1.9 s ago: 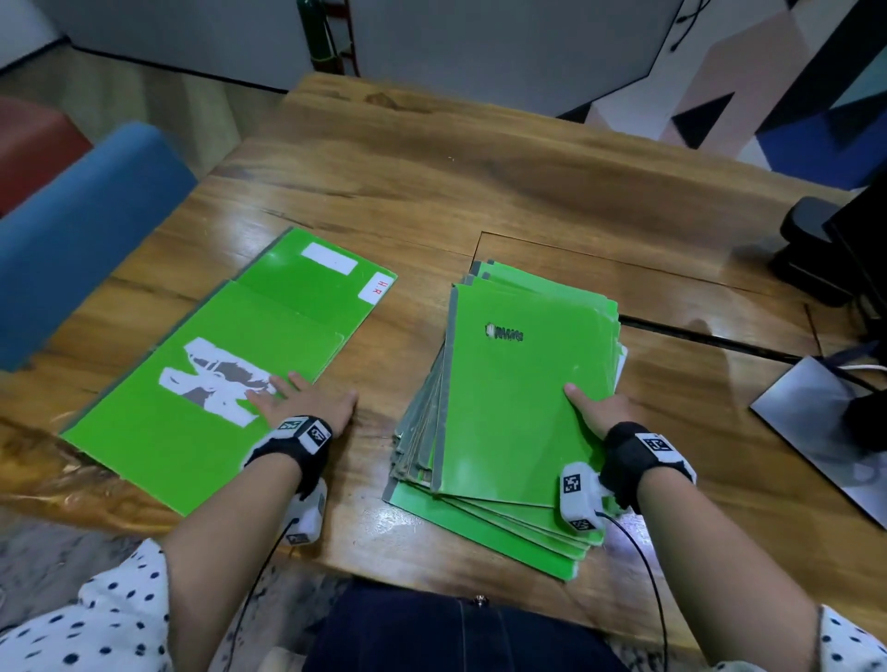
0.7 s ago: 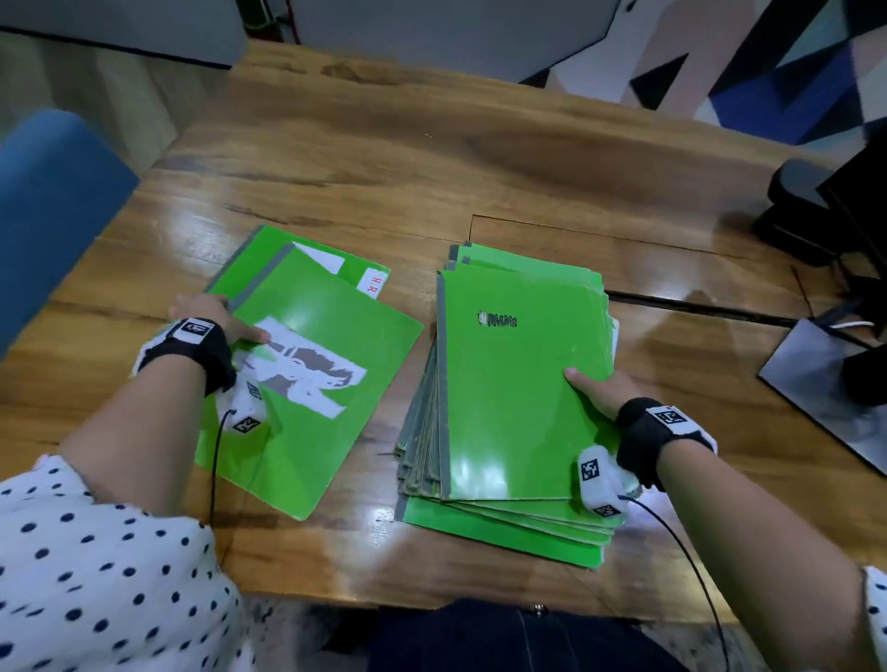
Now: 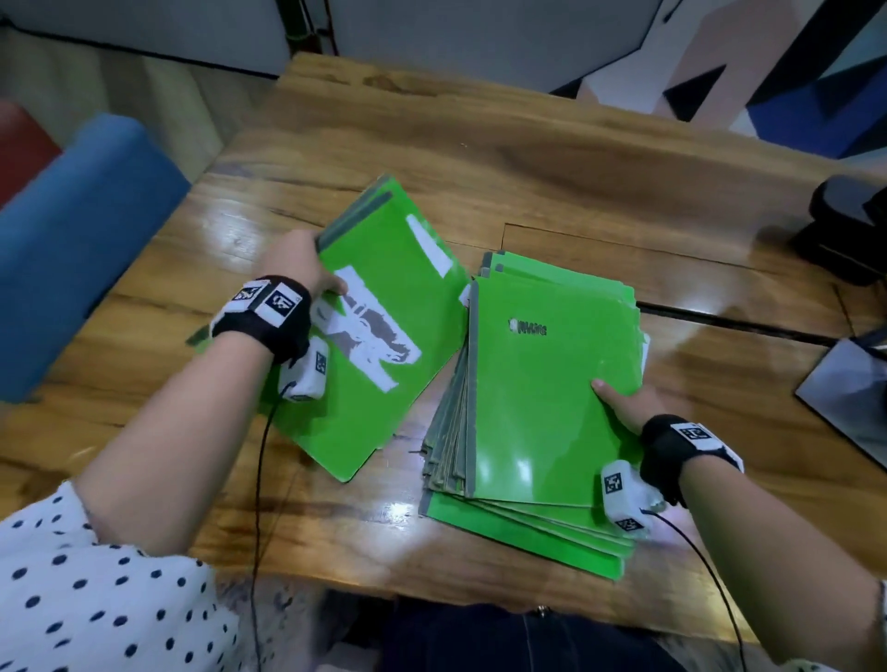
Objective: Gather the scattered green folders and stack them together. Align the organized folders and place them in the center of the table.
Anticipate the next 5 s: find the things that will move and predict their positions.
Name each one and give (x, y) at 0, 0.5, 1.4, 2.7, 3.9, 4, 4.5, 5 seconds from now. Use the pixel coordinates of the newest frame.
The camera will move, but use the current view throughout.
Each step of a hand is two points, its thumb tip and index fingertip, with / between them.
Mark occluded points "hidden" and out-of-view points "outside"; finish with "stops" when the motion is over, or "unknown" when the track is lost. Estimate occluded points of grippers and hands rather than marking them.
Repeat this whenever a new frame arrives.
green folder with torn label: (363, 339) (474, 206) (560, 398) (634, 313) (626, 307) (635, 307) (630, 308) (615, 308)
green folder with white labels: (388, 242) (560, 83) (578, 291) hidden hidden hidden hidden hidden
stack of green folders: (543, 402) (536, 408) (555, 412) (658, 237) (649, 234) (658, 235) (654, 235) (639, 236)
left hand: (353, 291)/(325, 260) (482, 141)/(447, 97) (532, 356)/(488, 371) (630, 224)/(547, 191) (540, 152)/(549, 159) (546, 150)/(545, 151) (533, 167)/(546, 171) (534, 161)/(551, 153)
right hand: (591, 383)/(622, 404) (598, 386)/(617, 401) (601, 377)/(625, 396) (715, 285)/(735, 256) (795, 173)/(757, 176) (848, 155)/(817, 144) (671, 100)/(676, 19) (821, 12)/outside

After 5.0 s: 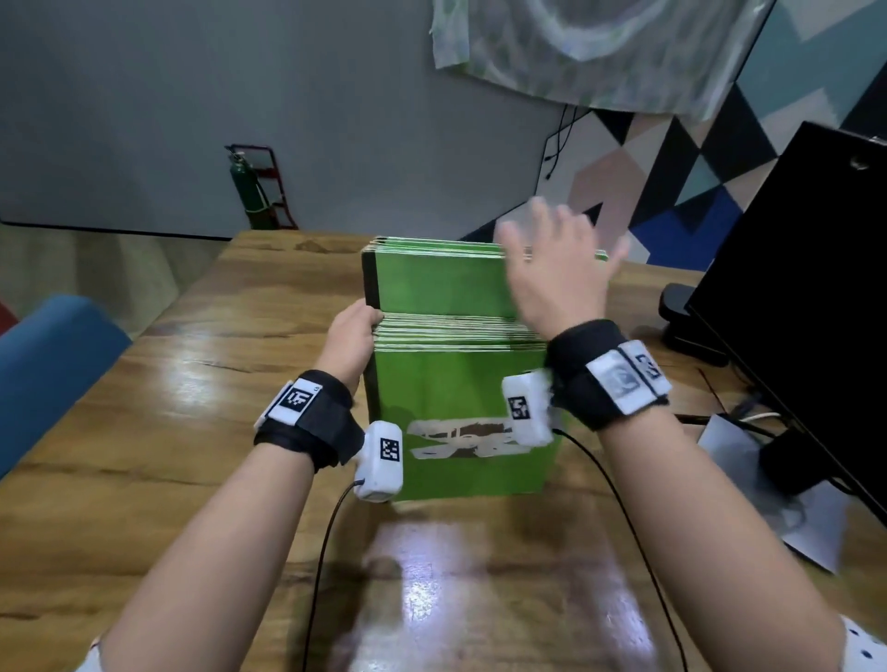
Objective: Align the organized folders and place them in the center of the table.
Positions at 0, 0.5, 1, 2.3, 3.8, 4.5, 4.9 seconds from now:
green folder with torn label: (464, 424) (474, 428) (470, 425) (470, 428) (470, 402) (556, 455) (561, 450)
stack of green folders: (471, 363) (478, 360) (476, 362) (478, 364) (476, 348) (552, 457) (557, 453)
left hand: (377, 318)/(390, 311) (364, 283)/(406, 286) (394, 318)/(390, 304) (392, 333)/(392, 323) (423, 439)/(393, 401) (522, 457)/(485, 458) (532, 449)/(483, 446)
right hand: (518, 223)/(542, 200) (595, 303)/(550, 316) (562, 320)/(552, 334) (557, 330)/(560, 327) (522, 436)/(545, 409) (612, 475)/(620, 478) (609, 469)/(619, 476)

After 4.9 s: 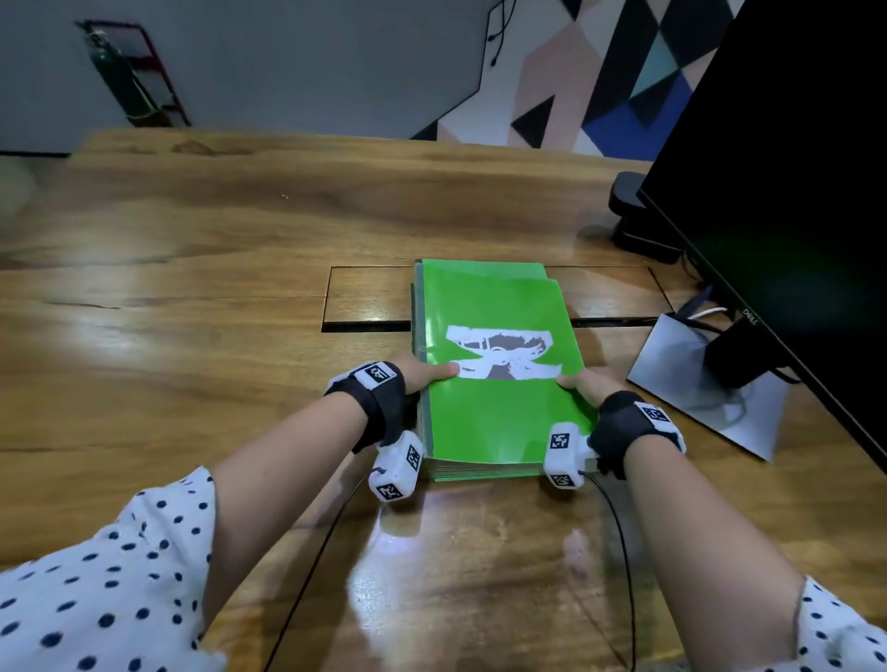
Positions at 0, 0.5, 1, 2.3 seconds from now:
left hand: (463, 367)/(411, 369) (428, 351)/(382, 358) (441, 396)/(426, 418) (432, 425)/(429, 430)
right hand: (551, 380)/(563, 387) (554, 361)/(586, 349) (558, 387)/(578, 408) (556, 367)/(572, 380)

